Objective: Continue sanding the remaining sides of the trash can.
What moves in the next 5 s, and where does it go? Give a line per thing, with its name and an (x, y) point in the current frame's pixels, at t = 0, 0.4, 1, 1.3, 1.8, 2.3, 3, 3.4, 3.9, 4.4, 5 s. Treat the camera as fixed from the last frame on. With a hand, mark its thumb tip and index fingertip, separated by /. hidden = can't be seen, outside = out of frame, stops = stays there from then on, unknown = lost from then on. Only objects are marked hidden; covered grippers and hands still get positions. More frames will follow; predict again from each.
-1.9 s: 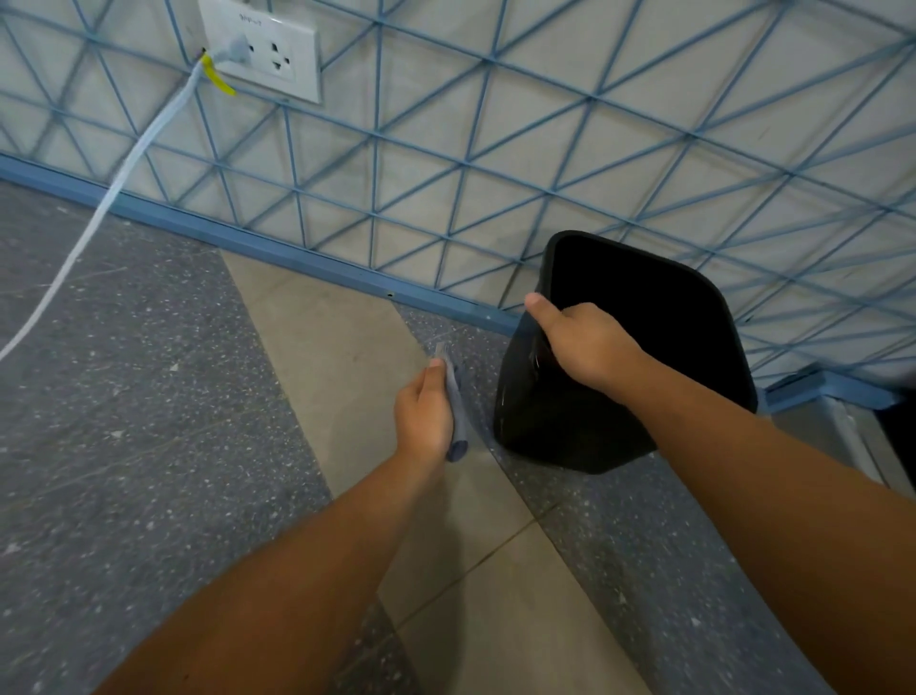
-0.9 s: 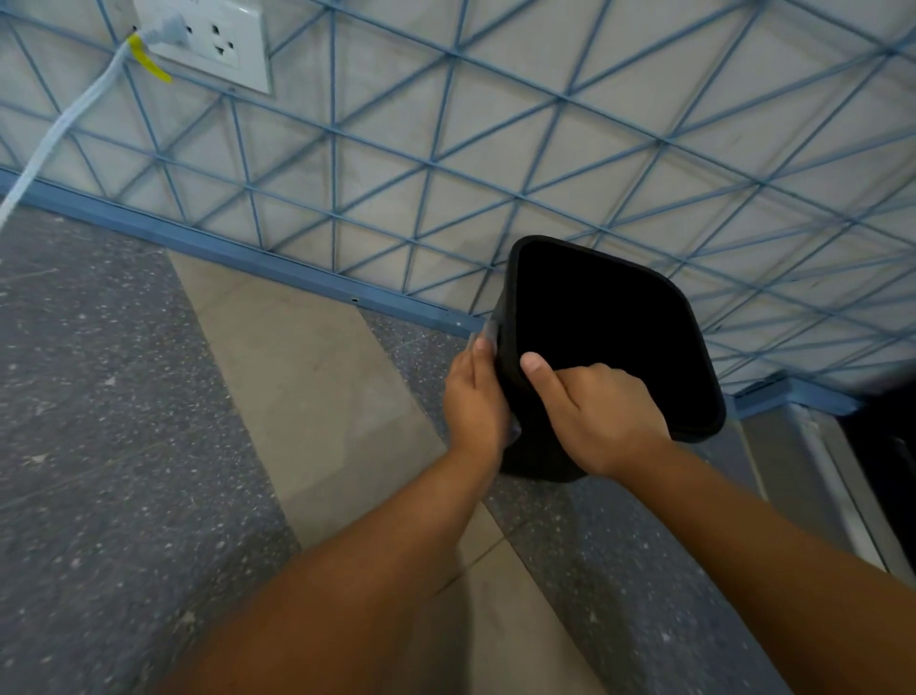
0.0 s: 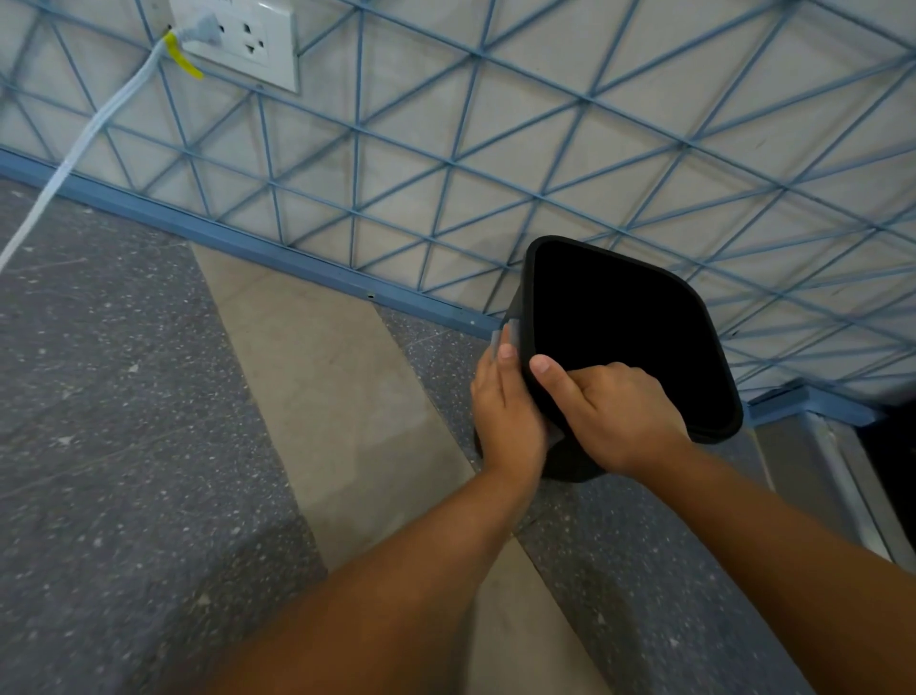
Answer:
gray sandpaper sheet: (524, 375) (528, 398) (525, 408) (525, 406) (529, 410) (523, 379) (529, 408) (522, 372) (524, 406) (519, 357) (521, 404)
left hand: (515, 342)/(523, 333) (514, 356)/(512, 352) (500, 368)/(498, 343) (506, 362)/(503, 343) (513, 372)/(506, 355) (524, 360)/(512, 336) (517, 367)/(506, 344) (521, 357)/(517, 335) (509, 364)/(501, 346) (512, 350)/(514, 329) (495, 366)/(504, 366)

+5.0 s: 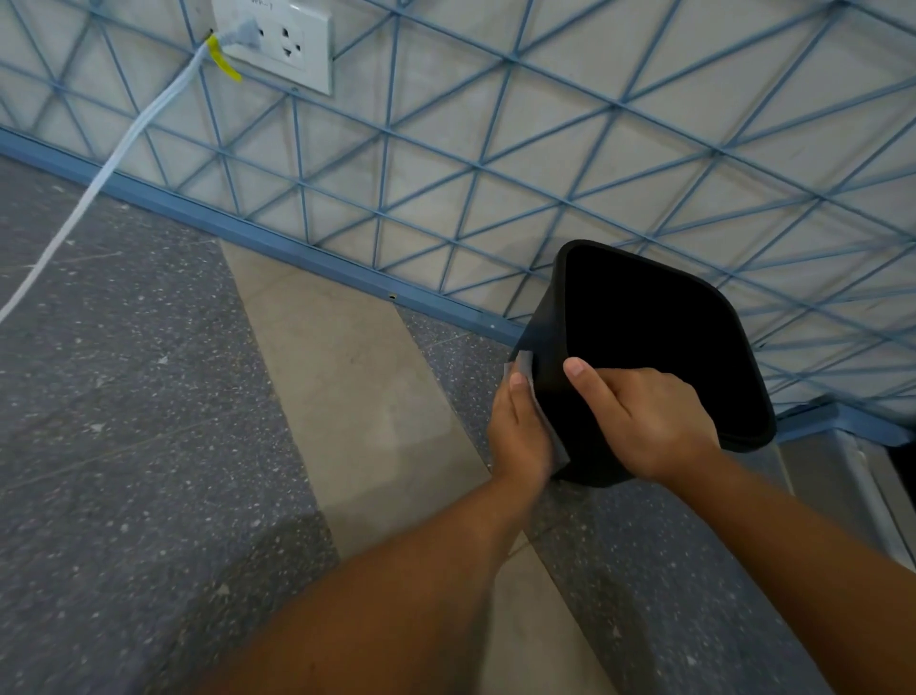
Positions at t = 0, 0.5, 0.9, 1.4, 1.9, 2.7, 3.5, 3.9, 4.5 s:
black trash can: (640, 361) (634, 355) (626, 348) (624, 342) (626, 337) (624, 339) (625, 345) stops
gray sandpaper sheet: (541, 410) (555, 366) (517, 407) (512, 417) (518, 422) (518, 421) (519, 421) (529, 426) (528, 428)
left hand: (516, 371)/(524, 371) (539, 318)/(537, 322) (505, 362)/(505, 370) (495, 380)/(499, 377) (502, 397)/(504, 392) (505, 391)/(499, 389) (507, 389)/(501, 392) (523, 395)/(508, 397) (518, 393)/(509, 390)
right hand: (579, 362)/(582, 410) (581, 363)/(595, 422) (573, 375)/(598, 425) (563, 387)/(613, 427) (565, 390)/(610, 425) (561, 387)/(601, 425) (564, 385)/(606, 424) stops

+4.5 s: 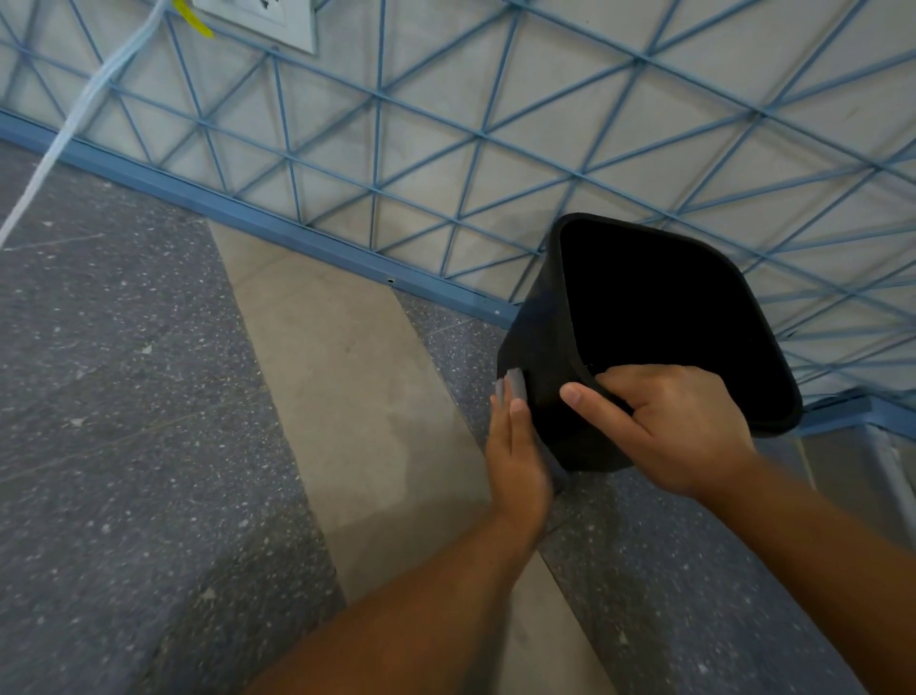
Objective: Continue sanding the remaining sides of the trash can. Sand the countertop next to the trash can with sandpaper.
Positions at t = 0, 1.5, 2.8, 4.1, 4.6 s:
black trash can: (647, 341) (644, 338) (638, 349) (628, 344) (628, 344)
gray sandpaper sheet: (532, 424) (523, 429) (455, 398) (375, 258) (356, 291)
left hand: (522, 388)/(513, 383) (512, 427)/(495, 399) (453, 338)/(453, 350) (361, 238)/(337, 202) (334, 245)/(339, 268)
right hand: (575, 387)/(624, 427) (577, 388)/(619, 430) (548, 366)/(597, 406) (375, 228)/(371, 200) (387, 250)/(406, 249)

